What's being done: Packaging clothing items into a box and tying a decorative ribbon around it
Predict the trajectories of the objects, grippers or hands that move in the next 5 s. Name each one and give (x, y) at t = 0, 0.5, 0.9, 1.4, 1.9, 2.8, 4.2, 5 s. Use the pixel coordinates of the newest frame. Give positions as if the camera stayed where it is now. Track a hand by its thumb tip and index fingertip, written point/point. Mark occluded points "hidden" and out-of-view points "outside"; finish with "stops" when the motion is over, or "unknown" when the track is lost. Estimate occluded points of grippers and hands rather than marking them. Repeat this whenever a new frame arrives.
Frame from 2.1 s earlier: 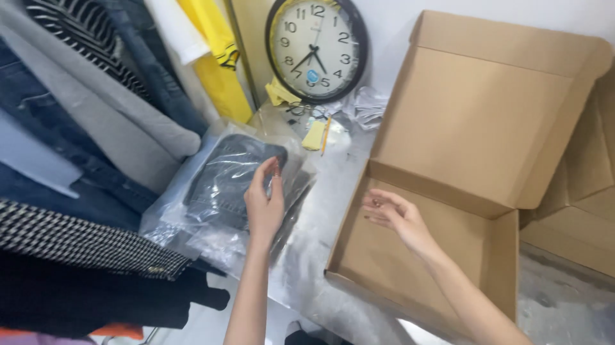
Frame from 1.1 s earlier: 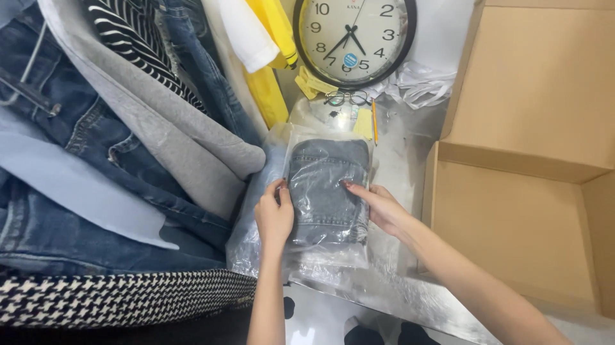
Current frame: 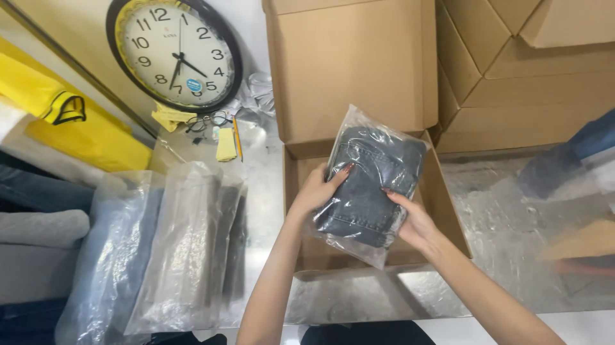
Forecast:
dark denim garment in clear bag: (370, 187) (378, 211) (373, 224) (377, 234) (373, 237) stops
light beige garment in clear bag: (183, 247) (183, 247) (183, 247) (183, 247) (183, 247) (206, 246) (368, 172) (362, 183)
left hand: (354, 171)/(344, 171) (372, 191)/(366, 187) (369, 201)/(368, 196) (376, 217)/(375, 206) (291, 192)/(294, 180) (168, 265)/(164, 249) (371, 139)/(361, 150) (363, 155)/(352, 167)
right hand: (385, 190)/(379, 186) (378, 228)/(372, 237) (372, 281)/(365, 260) (377, 276)/(382, 263) (340, 231)/(336, 226) (184, 236)/(211, 234) (377, 176)/(374, 174) (381, 185)/(372, 204)

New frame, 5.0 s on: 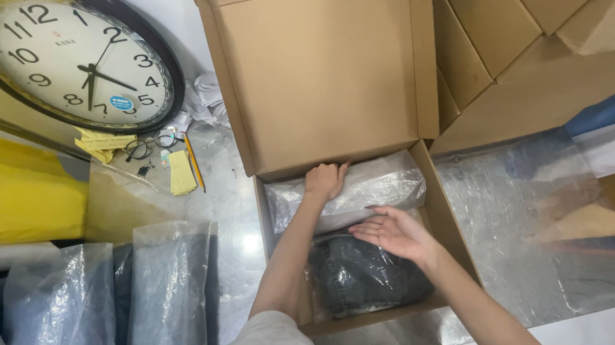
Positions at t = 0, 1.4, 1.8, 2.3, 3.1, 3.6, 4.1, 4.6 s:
cardboard box with hinged lid: (346, 177) (347, 176) (372, 179) (390, 229) (368, 232) (364, 224) (401, 247) (413, 242)
left hand: (346, 165)/(334, 176) (253, 160)/(242, 145) (271, 195)/(262, 173) (271, 260)/(210, 211) (295, 325)/(302, 299) (296, 335)/(300, 309) (265, 338)/(272, 306) (251, 326)/(240, 273)
right hand: (372, 207)/(361, 221) (425, 125)/(433, 125) (436, 155)/(443, 145) (570, 185)/(595, 124) (498, 288)/(467, 271) (486, 275)/(458, 254) (575, 270)/(529, 240) outside/(581, 200)

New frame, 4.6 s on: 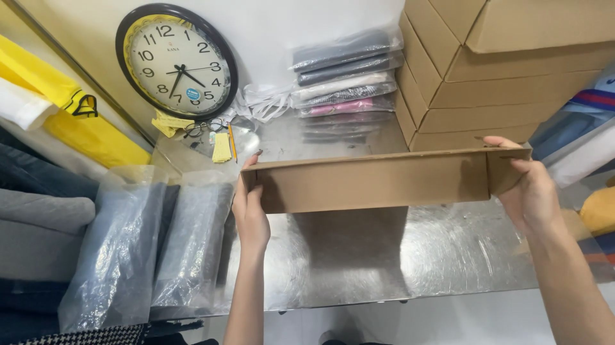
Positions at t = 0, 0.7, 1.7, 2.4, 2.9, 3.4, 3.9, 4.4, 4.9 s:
cardboard box with hinged lid: (380, 180) (372, 160) (357, 195) (356, 199) (367, 208) stops
long white ribbon: hidden hidden hidden hidden hidden hidden hidden (268, 105) (269, 64)
left hand: (257, 188)/(256, 157) (251, 180)/(258, 150) (286, 235)/(283, 235) (297, 248)/(287, 243) (260, 214)/(260, 204) (243, 151)/(253, 155) (253, 137)/(260, 140) (254, 140)/(261, 139) (261, 121)/(274, 127)
right hand: (516, 162)/(489, 141) (516, 155)/(485, 130) (448, 220)/(448, 228) (435, 231)/(442, 231) (395, 191)/(391, 180) (296, 145)/(291, 142) (266, 110)/(261, 106) (263, 104)/(264, 97) (280, 61)/(280, 61)

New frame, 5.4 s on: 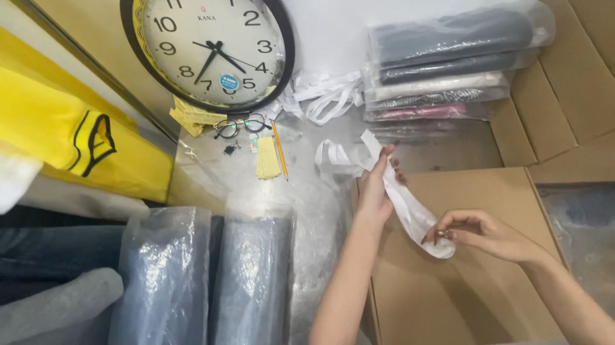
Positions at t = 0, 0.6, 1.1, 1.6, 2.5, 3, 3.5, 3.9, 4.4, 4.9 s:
long white ribbon: (399, 196) (459, 226) (432, 223) (449, 220) (421, 227) (430, 245) (425, 253) (418, 252) (426, 266) (455, 246)
left hand: (387, 152)/(393, 148) (468, 239)/(465, 244) (473, 236)/(462, 240) (470, 240)/(459, 227) (274, 192)/(275, 183) (332, 209)/(310, 233) (551, 265)/(535, 251) (514, 249)/(516, 255) (538, 269)/(527, 285) (429, 258)/(405, 272)
right hand: (444, 233)/(436, 242) (500, 180)/(472, 177) (479, 195)/(455, 212) (460, 228)/(456, 218) (574, 202)/(568, 202) (569, 215)/(553, 220) (550, 224)/(514, 218) (516, 232)/(498, 222) (557, 218)/(521, 215) (596, 199)/(611, 214)

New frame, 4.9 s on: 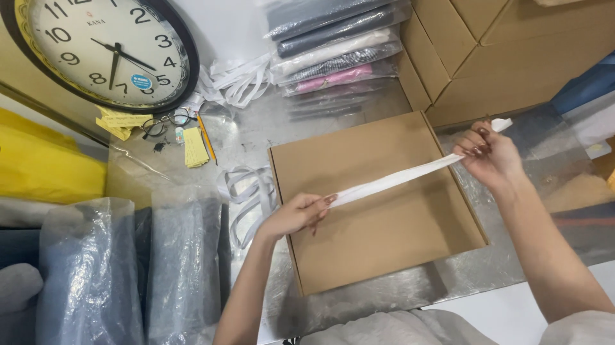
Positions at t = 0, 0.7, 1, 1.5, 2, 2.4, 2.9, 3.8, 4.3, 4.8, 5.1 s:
long white ribbon: (360, 191) (362, 189) (342, 192) (356, 209) (395, 181) (416, 176) (422, 171) (420, 169) (336, 137) (213, 176) (239, 199)
left hand: (330, 204)/(313, 222) (260, 190)/(258, 205) (330, 185)/(328, 198) (342, 191)/(336, 211) (299, 195)/(288, 215) (259, 205)/(267, 210) (237, 196)/(240, 218) (218, 240)/(224, 252) (190, 210)/(190, 208) (187, 210)/(194, 216) (204, 192)/(204, 193)
right hand: (478, 125)/(487, 135) (507, 131)/(504, 139) (385, 152)/(363, 160) (351, 188)/(360, 204) (432, 144)/(429, 148) (491, 140)/(497, 134) (508, 142)/(518, 141) (509, 133)/(519, 128) (374, 84)/(374, 93) (229, 124)/(229, 143) (246, 195)/(254, 171)

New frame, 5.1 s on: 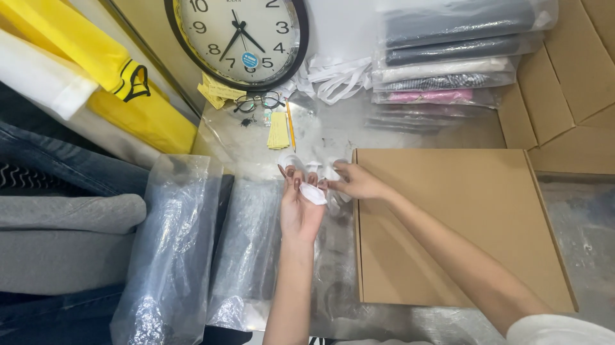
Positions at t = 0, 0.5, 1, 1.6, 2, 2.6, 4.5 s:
long white ribbon: (317, 187) (328, 177) (336, 171) (333, 174) (335, 177) (349, 185) (604, 178)
left hand: (292, 172)/(291, 173) (298, 163)/(302, 164) (315, 173)/(318, 171) (334, 191)/(335, 186) (381, 189)/(374, 189) (292, 196)/(290, 198) (462, 152)/(464, 156)
right hand: (322, 185)/(331, 164) (339, 186)/(345, 158) (356, 155)/(352, 161) (368, 159)/(371, 161) (371, 178)/(370, 176) (503, 141)/(479, 132) unknown

